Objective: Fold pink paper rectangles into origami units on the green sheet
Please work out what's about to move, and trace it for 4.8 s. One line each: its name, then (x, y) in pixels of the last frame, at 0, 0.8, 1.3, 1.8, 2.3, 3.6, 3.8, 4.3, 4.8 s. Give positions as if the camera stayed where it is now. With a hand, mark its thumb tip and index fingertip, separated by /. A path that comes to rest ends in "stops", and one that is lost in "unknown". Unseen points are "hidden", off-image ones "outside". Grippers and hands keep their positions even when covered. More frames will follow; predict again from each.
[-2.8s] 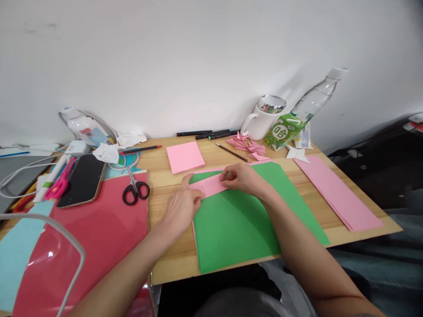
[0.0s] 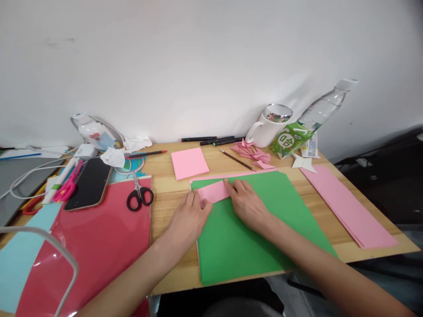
pink square of origami paper: (213, 192) (204, 195) (203, 200) (214, 187) (209, 203) (194, 183) (194, 182) (198, 185) (206, 196)
left hand: (195, 210)/(202, 204) (196, 200)/(199, 188) (197, 196)/(201, 199) (189, 184)/(192, 184) (202, 193)/(197, 208) (205, 197)/(200, 185) (204, 196)/(200, 190) (199, 190)/(198, 191) (197, 194)/(204, 194)
right hand: (233, 193)/(223, 182) (210, 192)/(204, 183) (206, 192)/(203, 194) (215, 180)/(216, 186) (212, 193)/(210, 196) (199, 212)/(194, 188) (202, 204)/(194, 186) (210, 184)/(211, 193) (211, 181)/(214, 189)

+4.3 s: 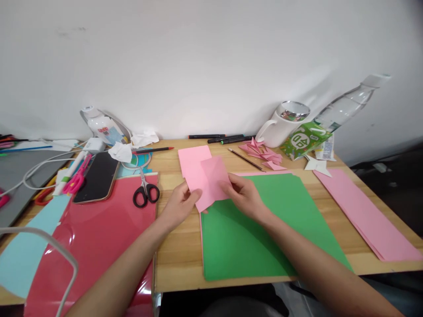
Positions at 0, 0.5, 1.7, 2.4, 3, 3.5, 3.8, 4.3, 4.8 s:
pink square of origami paper: (207, 183) (214, 195) (212, 201) (211, 202) stops
left hand: (208, 189)/(206, 190) (206, 193)/(212, 193) (215, 197)/(213, 193) (215, 197)/(210, 193) (213, 195)/(210, 192) (211, 192)/(212, 188) stops
right hand: (219, 183)/(219, 192) (220, 180)/(222, 188) (214, 196)/(216, 190) (213, 193)/(215, 195) (214, 192)/(215, 194) (215, 191)/(218, 195) (216, 193)/(218, 194) (216, 187)/(218, 191) (217, 185)/(218, 192)

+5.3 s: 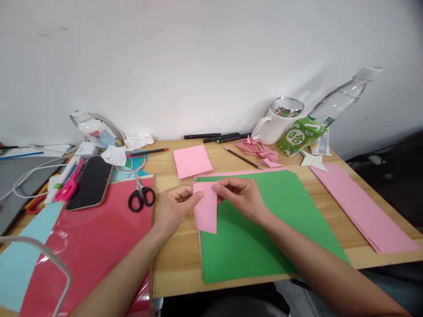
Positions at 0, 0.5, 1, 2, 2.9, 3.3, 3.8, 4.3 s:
pink square of origami paper: (206, 206) (206, 209) (210, 207) (208, 205) (206, 203) (209, 204) (211, 198) (211, 194)
left hand: (206, 194)/(206, 194) (202, 189)/(206, 191) (207, 193)/(211, 201) (217, 204)/(218, 206) (213, 200)/(212, 210) (212, 199)/(211, 209) (210, 195)/(207, 210) (213, 199)/(216, 204)
right hand: (213, 187)/(214, 194) (213, 188)/(216, 195) (212, 186)/(217, 194) (214, 184)/(217, 192) (210, 203)/(214, 198) (213, 205)/(220, 199) (214, 200)/(218, 194) (215, 195)/(218, 190)

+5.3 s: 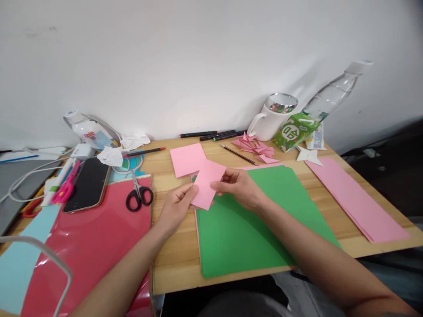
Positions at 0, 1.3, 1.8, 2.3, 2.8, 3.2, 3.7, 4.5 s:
pink square of origami paper: (207, 183) (207, 200) (211, 203) (222, 181) (204, 184) (208, 183) (207, 182) (198, 187)
left hand: (202, 188)/(206, 194) (198, 196)/(196, 211) (201, 200)/(201, 213) (193, 186)/(197, 188) (196, 182)/(196, 174) (209, 211)/(197, 170) (204, 194)/(198, 177) unknown
right hand: (210, 187)/(210, 181) (221, 179)/(219, 178) (210, 192)/(211, 195) (222, 174)/(223, 176) (218, 201)/(209, 169) (218, 195)/(210, 167) (217, 196)/(210, 165) (214, 192)/(205, 172)

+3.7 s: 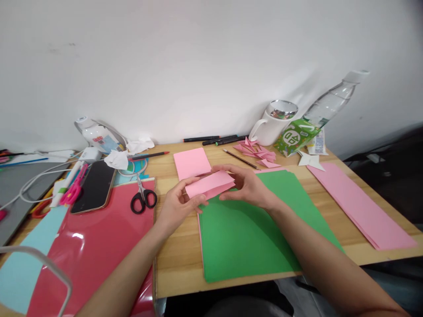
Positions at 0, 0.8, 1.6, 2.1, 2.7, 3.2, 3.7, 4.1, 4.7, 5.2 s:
pink square of origami paper: (210, 185) (201, 190) (209, 190) (208, 190) (207, 191) (196, 180) (215, 190) (221, 201) (215, 197) (214, 196)
right hand: (220, 200)/(213, 169) (217, 195)/(208, 176) (221, 180)/(219, 183) (220, 182)/(216, 183) (218, 182)/(218, 179) (225, 183)/(217, 185) (228, 202)/(228, 207) (229, 225)/(227, 225) (225, 209)/(228, 211) (224, 206)/(227, 207)

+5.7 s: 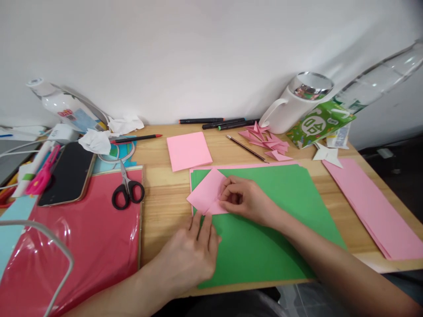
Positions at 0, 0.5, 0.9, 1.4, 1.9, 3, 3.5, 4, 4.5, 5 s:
left hand: (217, 237)/(214, 229) (214, 239)/(212, 231) (212, 237)/(211, 230) (211, 231)/(214, 225) (216, 224)/(220, 221) (216, 229)/(212, 230) (215, 229)/(212, 229) (216, 227)/(216, 226) (212, 224)/(217, 223) (216, 224)/(215, 224)
right hand: (222, 203)/(225, 207) (221, 203)/(224, 207) (221, 204)/(223, 206) (221, 202)/(220, 205) (226, 211)/(217, 202) (226, 214)/(219, 205) (226, 210)/(220, 204) (227, 210)/(219, 204) (228, 210)/(220, 204) (221, 214)/(220, 214)

